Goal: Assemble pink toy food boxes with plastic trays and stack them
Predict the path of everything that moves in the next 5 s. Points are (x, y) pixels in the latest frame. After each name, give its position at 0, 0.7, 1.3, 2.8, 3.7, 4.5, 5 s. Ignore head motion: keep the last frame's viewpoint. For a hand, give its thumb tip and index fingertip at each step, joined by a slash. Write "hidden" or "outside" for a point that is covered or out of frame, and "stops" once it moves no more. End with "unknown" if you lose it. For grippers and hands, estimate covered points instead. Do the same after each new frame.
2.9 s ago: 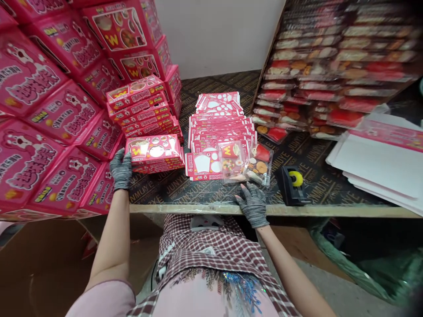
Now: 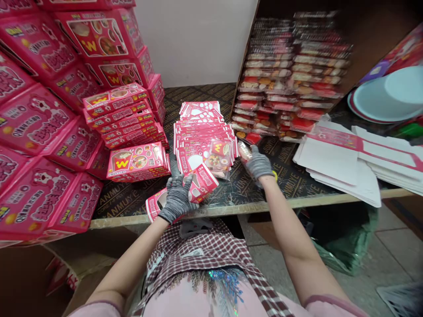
pink toy food box: (185, 190) (180, 207) (186, 204) (221, 181) (226, 183) (228, 185) (230, 184)
clear plastic toy food tray: (245, 152) (237, 229) hidden hidden hidden hidden hidden
left hand: (196, 206)/(189, 176) (194, 226)/(201, 201) (206, 229)/(204, 192) (208, 178)/(212, 175) (220, 176)/(217, 173) (222, 181)/(232, 175) (225, 180)/(233, 174)
right hand: (243, 161)/(250, 146) (218, 226)/(211, 220) (217, 193)/(212, 178) (234, 169)/(232, 165) (240, 169)/(238, 169) (283, 190)/(284, 192) (284, 194)/(282, 194)

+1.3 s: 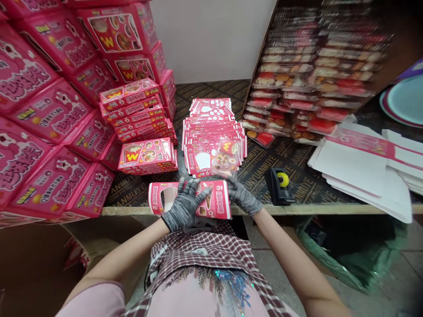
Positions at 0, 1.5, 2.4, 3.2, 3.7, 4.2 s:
pink toy food box: (190, 199) (227, 179) (232, 181) (235, 184) (236, 183) (239, 183)
left hand: (209, 225)/(209, 189) (214, 175)/(218, 172) (226, 174)/(223, 170) (228, 179)/(239, 173) (231, 178)/(240, 172) (234, 178)/(237, 173)
right hand: (223, 190)/(218, 175) (241, 167)/(240, 164) (248, 167)/(246, 168) (294, 194)/(294, 195) (294, 197)/(292, 198) unknown

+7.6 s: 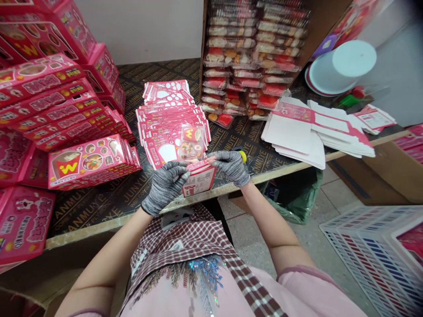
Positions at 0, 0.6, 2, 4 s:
pink toy food box: (199, 177) (201, 178) (205, 177) (78, 155)
left hand: (187, 175)/(187, 173) (196, 176)/(209, 167) (194, 178)/(204, 168) (36, 170)/(28, 154)
right hand: (208, 162)/(207, 162) (255, 162)/(254, 157) (249, 175)/(241, 176) (203, 178)/(204, 169)

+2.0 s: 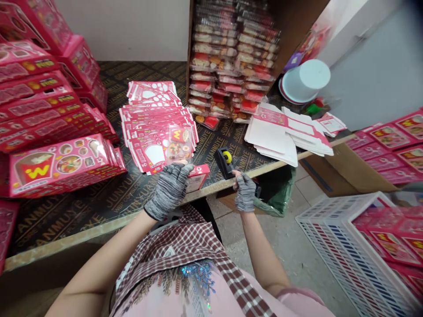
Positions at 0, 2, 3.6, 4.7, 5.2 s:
pink toy food box: (194, 177) (47, 157) (43, 150) stops
pink toy food box: (160, 152) (160, 152) (167, 165) (158, 192) (141, 190)
clear plastic toy food tray with yellow W: (178, 144) (178, 144) (184, 150) (190, 147) (190, 156)
left hand: (183, 178)/(192, 168) outside (166, 162)/(161, 150) (174, 212)/(170, 177) (158, 197)/(147, 169)
right hand: (234, 173)/(227, 175) (191, 179)/(192, 170) (175, 183)/(175, 167) (178, 178)/(179, 154) (190, 149)/(193, 145)

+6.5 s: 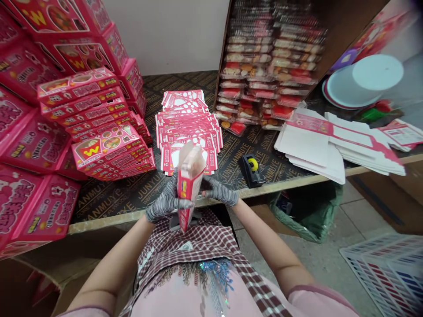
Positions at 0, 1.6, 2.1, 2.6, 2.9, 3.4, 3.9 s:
pink toy food box: (189, 185) (199, 178) (199, 179) (201, 182) (202, 182) (217, 176) (217, 176)
right hand: (202, 194)/(194, 176) (218, 160)/(212, 153) (214, 163)/(210, 164) (216, 181)/(211, 173) (269, 171)/(267, 168) (260, 176)/(262, 177) (266, 182)/(265, 187)

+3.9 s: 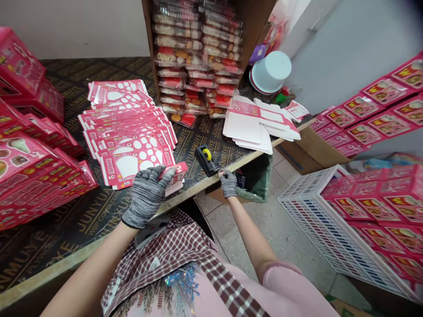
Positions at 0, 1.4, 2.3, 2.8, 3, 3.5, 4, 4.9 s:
pink toy food box: (171, 179) (174, 174) (160, 185) (159, 189) (162, 190) (160, 190) (165, 188) (169, 187)
left hand: (166, 179)/(173, 169) (140, 184)/(107, 153) (142, 178)/(141, 170) (149, 192)/(144, 185) (150, 192)/(148, 188) (149, 195)/(148, 193) (161, 187)/(160, 172) (156, 191)/(170, 180)

